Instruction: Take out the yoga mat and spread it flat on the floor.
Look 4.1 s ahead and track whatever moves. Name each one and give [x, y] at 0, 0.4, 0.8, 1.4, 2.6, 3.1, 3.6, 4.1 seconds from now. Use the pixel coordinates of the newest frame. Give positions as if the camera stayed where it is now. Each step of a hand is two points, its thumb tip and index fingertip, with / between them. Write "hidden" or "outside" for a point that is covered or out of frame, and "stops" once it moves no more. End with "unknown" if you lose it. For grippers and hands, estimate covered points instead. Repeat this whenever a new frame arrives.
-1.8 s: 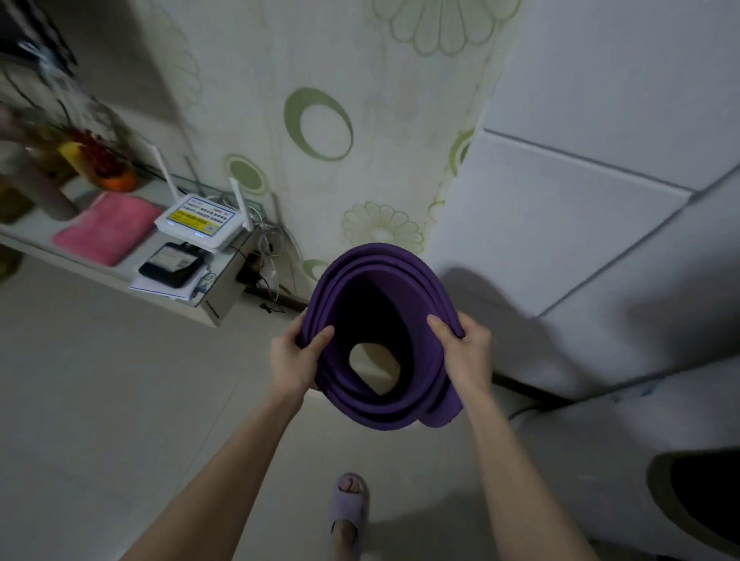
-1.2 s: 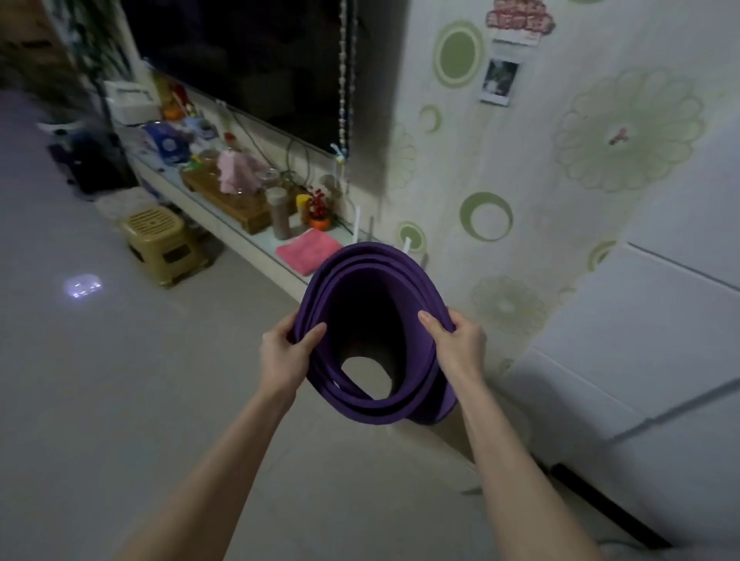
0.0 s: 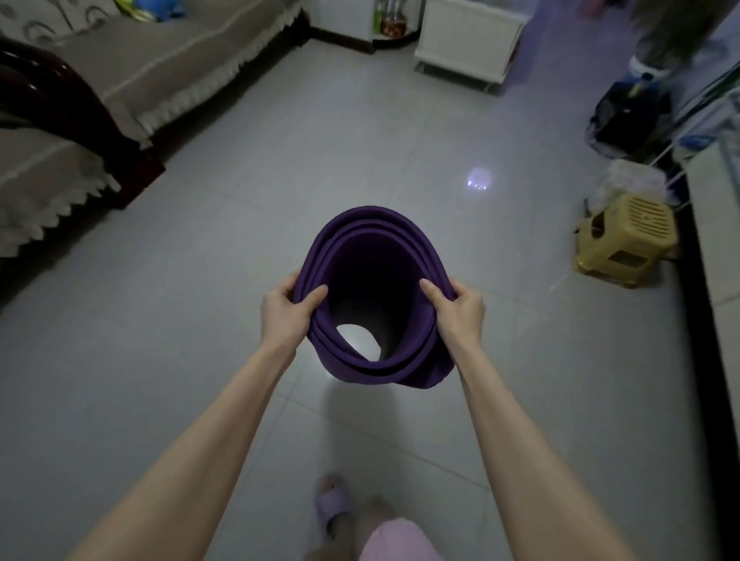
purple yoga mat: [373, 296] [308, 205] [327, 134] [380, 114] [409, 165] [388, 160] [344, 153] [343, 184]
left hand: [324, 287]/[317, 265] [271, 195]/[267, 184] [300, 120]/[300, 114] [370, 98]/[375, 96] [417, 152]/[427, 153] [397, 148]/[409, 149] [359, 129]/[359, 150] [334, 167]/[345, 178]
right hand: [422, 279]/[423, 287] [344, 192]/[346, 198] [357, 132]/[358, 138] [398, 121]/[400, 131] [407, 176]/[410, 182] [389, 170]/[393, 178] [351, 155]/[352, 185] [335, 179]/[337, 208]

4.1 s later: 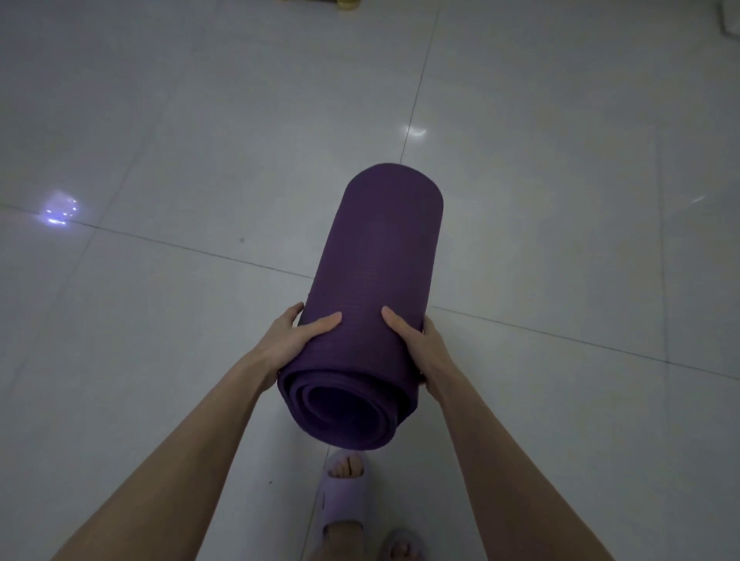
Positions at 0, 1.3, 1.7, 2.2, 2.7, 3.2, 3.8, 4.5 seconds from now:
purple yoga mat: [368, 295] [495, 326] [461, 320] [456, 337] [466, 340] [489, 348] [508, 370] [493, 353]
left hand: [343, 316]/[312, 304] [529, 405]/[508, 374] [486, 390]/[469, 365] [478, 403]/[467, 377] [511, 402]/[505, 366] [497, 399]/[500, 358] [493, 385]/[491, 349] [402, 341]/[356, 324]
right hand: [382, 306]/[411, 312] [595, 406]/[622, 389] [532, 390]/[559, 377] [510, 387]/[538, 366] [532, 395]/[557, 374] [519, 393]/[552, 368] [512, 383]/[537, 355] [418, 328]/[428, 287]

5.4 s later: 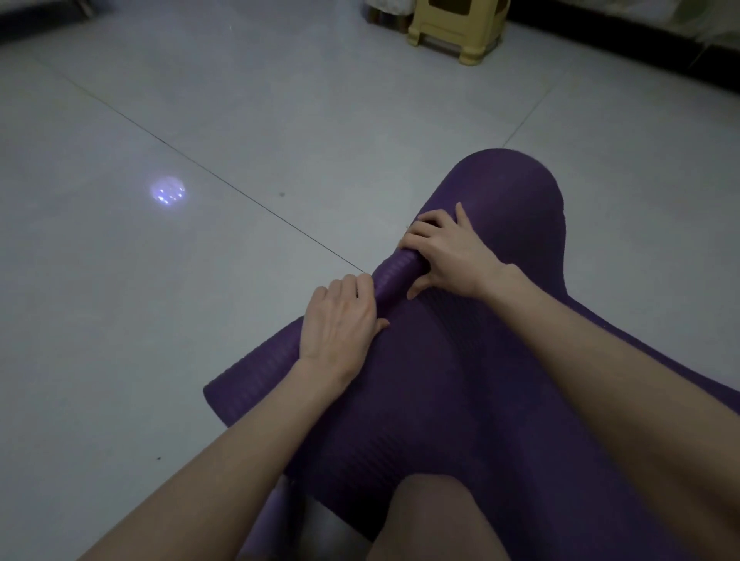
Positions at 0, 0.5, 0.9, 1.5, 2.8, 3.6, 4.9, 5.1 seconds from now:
purple yoga mat: [474, 387] [447, 374] [408, 350] [402, 348] [357, 309] [327, 265] [227, 237] [225, 235]
left hand: [387, 318]/[360, 296] [350, 328]/[329, 300] [306, 306]/[290, 323] [308, 295]/[269, 287] [266, 267]/[249, 287] [217, 247]/[183, 230] [154, 212]/[122, 218] [148, 212]/[118, 215]
right hand: [405, 295]/[399, 244] [370, 314]/[362, 257] [320, 295]/[325, 262] [325, 271]/[330, 224] [295, 258]/[296, 223] [273, 205]/[266, 164] [182, 204]/[190, 184] [182, 201]/[189, 178]

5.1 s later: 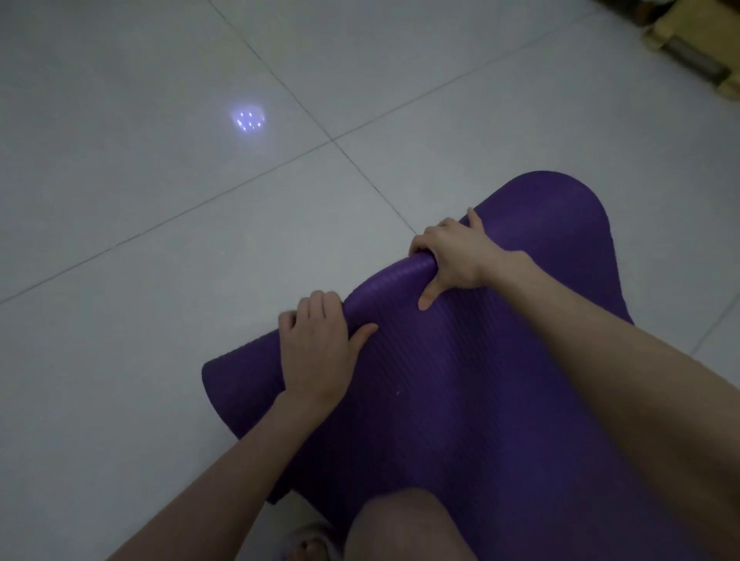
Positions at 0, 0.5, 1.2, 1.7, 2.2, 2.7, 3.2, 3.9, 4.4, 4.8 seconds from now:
purple yoga mat: [486, 405] [474, 379] [454, 374] [439, 374] [435, 365] [440, 372] [451, 368] [437, 370] [434, 353] [418, 342]
left hand: [372, 324]/[336, 323] [357, 373]/[333, 334] [372, 375]/[359, 352] [344, 302]/[295, 281] [339, 326]/[296, 303] [344, 336]/[306, 289] [344, 347]/[319, 308] [313, 307]/[270, 297] [304, 325]/[261, 284] [300, 324]/[275, 288]
right hand: [413, 310]/[411, 257] [425, 324]/[417, 265] [386, 299]/[380, 233] [373, 286]/[365, 222] [397, 286]/[392, 216] [380, 296]/[376, 239] [386, 309]/[386, 250] [335, 291]/[330, 236] [348, 289]/[344, 225] [338, 275]/[339, 227]

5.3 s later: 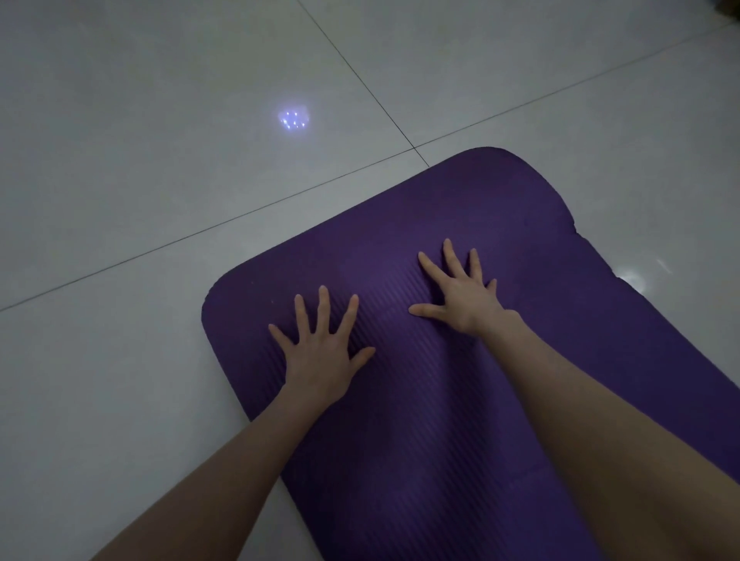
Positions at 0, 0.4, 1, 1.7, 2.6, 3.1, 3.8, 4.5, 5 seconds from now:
purple yoga mat: [457, 382] outside stops
left hand: [375, 343]/[352, 289] [376, 343]/[351, 292] [405, 372]/[368, 304] [406, 341]/[374, 276] [538, 476]/[520, 380] [558, 471]/[528, 368] outside/[672, 504] outside/[709, 548] outside/[722, 548]
right hand: [407, 305]/[420, 247] [406, 307]/[417, 253] [429, 332]/[451, 269] [430, 303]/[452, 248] [591, 504]/[634, 444] [592, 492]/[640, 439] outside outside outside

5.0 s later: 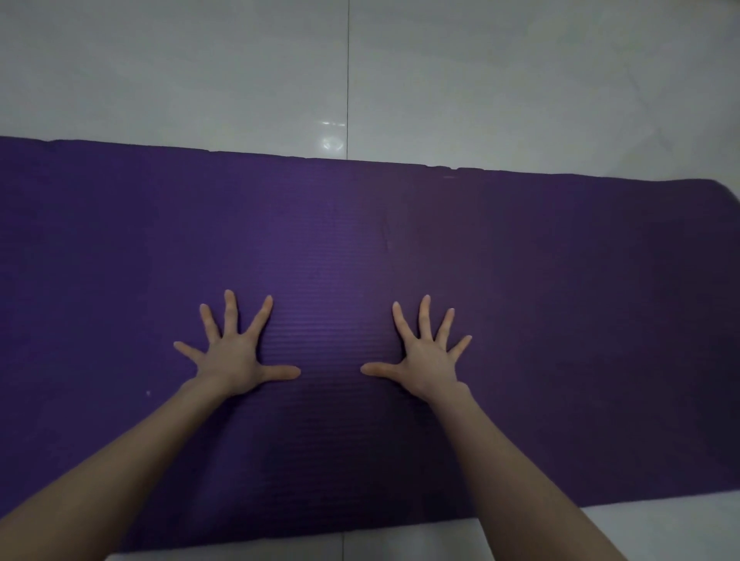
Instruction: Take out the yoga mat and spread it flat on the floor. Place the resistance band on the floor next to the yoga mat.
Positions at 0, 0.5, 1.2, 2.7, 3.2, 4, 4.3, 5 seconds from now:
left hand: [304, 373]/[266, 294] [351, 409]/[330, 319] [349, 406]/[328, 317] [348, 398]/[327, 313] [345, 397]/[326, 313] [335, 390]/[320, 308] unknown
right hand: [360, 368]/[396, 302] [393, 397]/[429, 323] [387, 391]/[427, 321] [384, 385]/[423, 318] [384, 385]/[426, 318] [421, 344]/[462, 295] outside unknown

